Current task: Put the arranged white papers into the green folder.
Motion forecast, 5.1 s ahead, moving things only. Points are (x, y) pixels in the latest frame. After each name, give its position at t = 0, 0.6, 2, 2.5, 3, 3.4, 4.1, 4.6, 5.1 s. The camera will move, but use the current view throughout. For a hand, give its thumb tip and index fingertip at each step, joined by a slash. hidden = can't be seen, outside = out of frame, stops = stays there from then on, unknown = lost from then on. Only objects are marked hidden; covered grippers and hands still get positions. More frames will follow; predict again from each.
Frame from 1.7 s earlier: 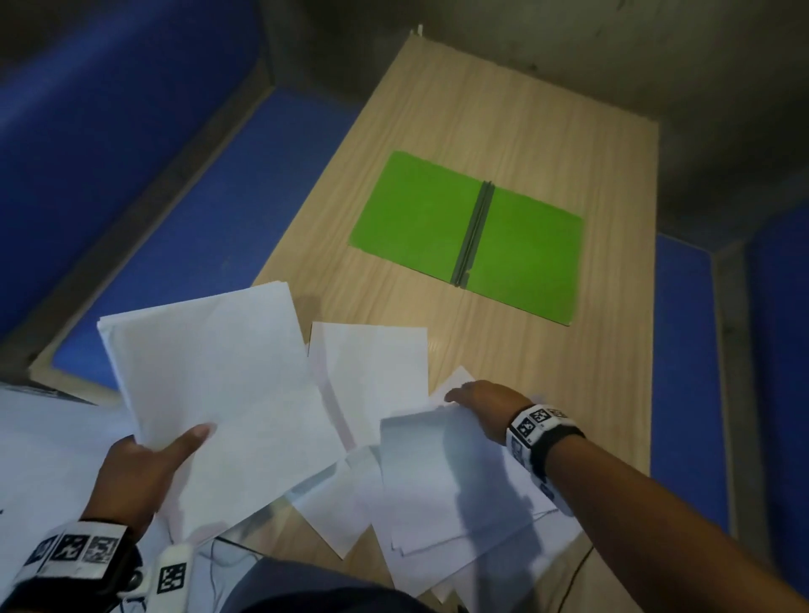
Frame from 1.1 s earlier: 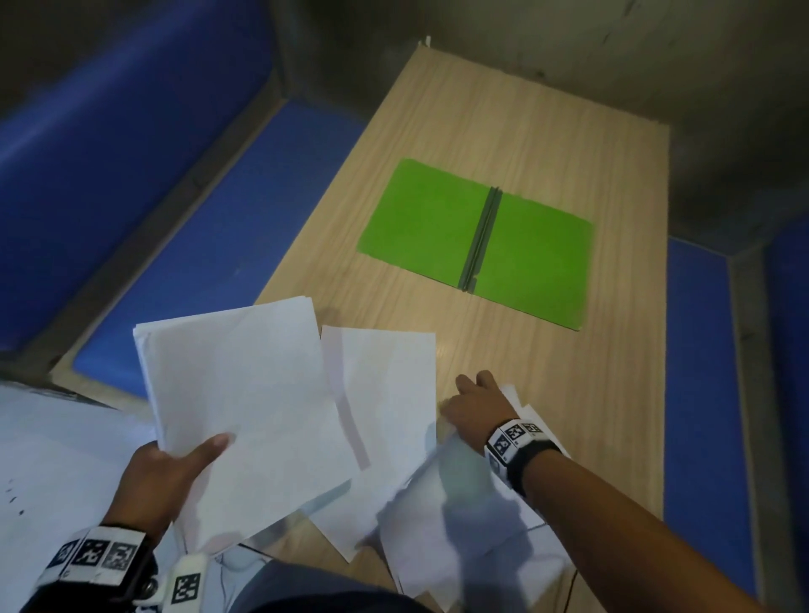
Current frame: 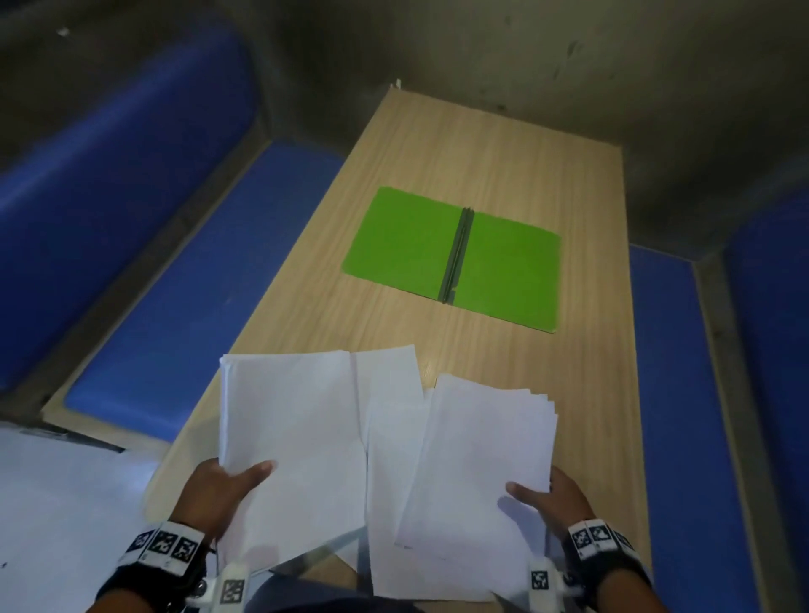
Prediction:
stack of white papers: (293, 455) (267, 444) (237, 446) (245, 449) (256, 445) (247, 443) (188, 469) (170, 469) (121, 432)
loose bunch of white papers: (474, 474) (505, 443) (507, 377) (391, 405) (396, 403) (415, 394) (375, 461) (362, 484) (363, 490)
left hand: (275, 461)/(257, 472) (254, 460)/(240, 470) (217, 458)/(199, 474) (223, 463)/(209, 477) (232, 460)/(217, 472) (223, 458)/(210, 469) (166, 485)/(152, 497) (149, 486)/(134, 502) (104, 456)/(78, 478)
right hand: (500, 487)/(515, 470) (522, 479)/(538, 468) (522, 423)/(534, 409) (413, 413)/(452, 407) (420, 405)/(450, 395) (452, 394)/(461, 384) (428, 426)/(427, 419) (396, 464)/(409, 418) (412, 448)/(415, 440)

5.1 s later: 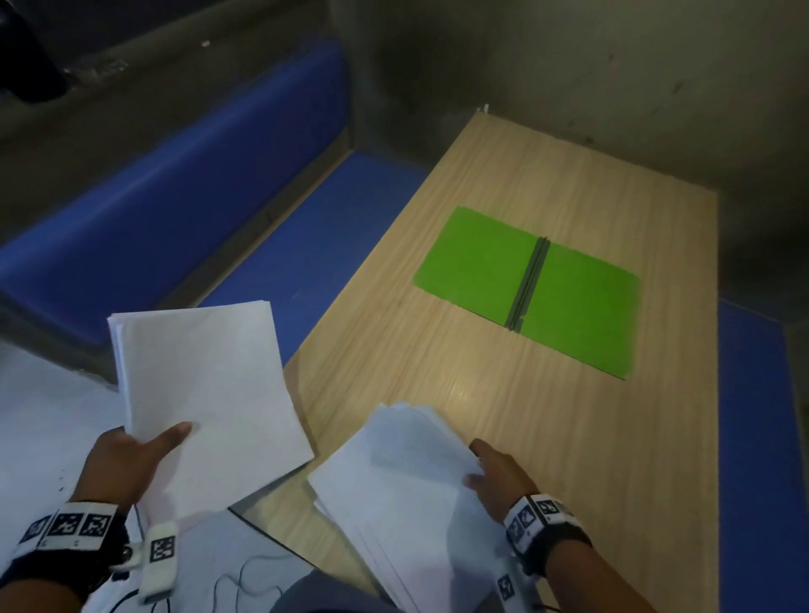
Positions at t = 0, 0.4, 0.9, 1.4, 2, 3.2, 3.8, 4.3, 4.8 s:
stack of white papers: (209, 404) (353, 394) (531, 492) (527, 445) (540, 458) (514, 504) (556, 423) (536, 428) (535, 434)
loose bunch of white papers: (415, 506) (493, 442) hidden hidden hidden hidden hidden hidden hidden
left hand: (194, 424)/(168, 440) (357, 420)/(349, 415) (458, 429)/(487, 470) (497, 439)/(481, 405) (511, 435)/(491, 392) (472, 365)/(445, 409) (505, 436)/(499, 381) (497, 430)/(482, 409) (500, 442)/(490, 413)
right hand: (469, 473)/(471, 465) (547, 458)/(547, 429) (559, 517)/(599, 487) (554, 473)/(595, 442) (624, 478)/(642, 455) (547, 522)/(588, 456) (595, 442)/(611, 432) (554, 453)/(579, 439) (548, 463)/(560, 452)

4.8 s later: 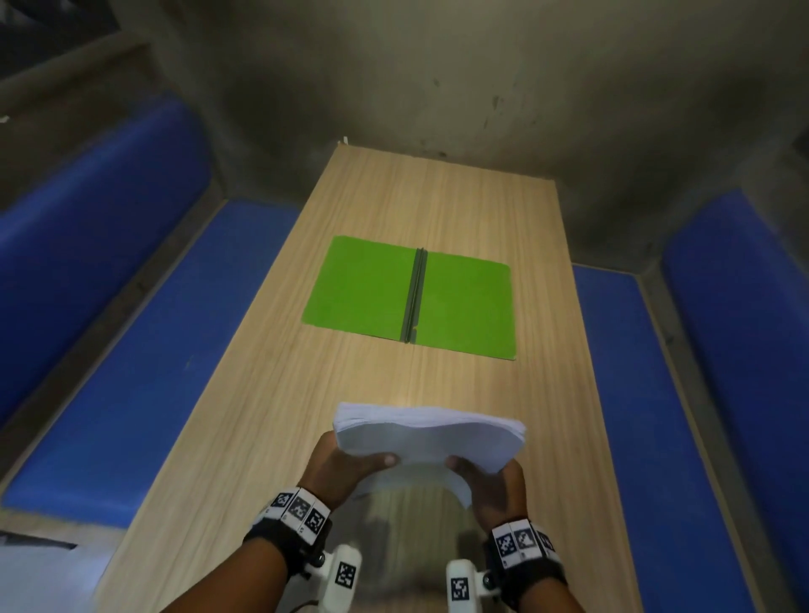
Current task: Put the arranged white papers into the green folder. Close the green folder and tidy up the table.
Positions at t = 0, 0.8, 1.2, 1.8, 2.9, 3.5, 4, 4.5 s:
stack of white papers: (430, 440) (474, 416) (500, 436) (471, 449) (449, 508) (450, 501) (511, 495) (539, 456)
green folder: (413, 296) (413, 296) (410, 304) (387, 460) (374, 499) (416, 496) (440, 501) (477, 452)
left hand: (396, 460)/(384, 433) (409, 331)/(398, 326) (404, 343)/(388, 322) (357, 509)/(360, 523) (255, 477)/(241, 475) (390, 499)/(392, 479) (369, 547)/(363, 525) (437, 499)/(426, 464)
right hand: (449, 463)/(458, 449) (513, 471)/(525, 444) (626, 485)/(639, 451) (523, 491)/(558, 443) (493, 572)/(513, 520) (465, 547)/(489, 492) (509, 528)/(513, 544) (533, 541)/(533, 508)

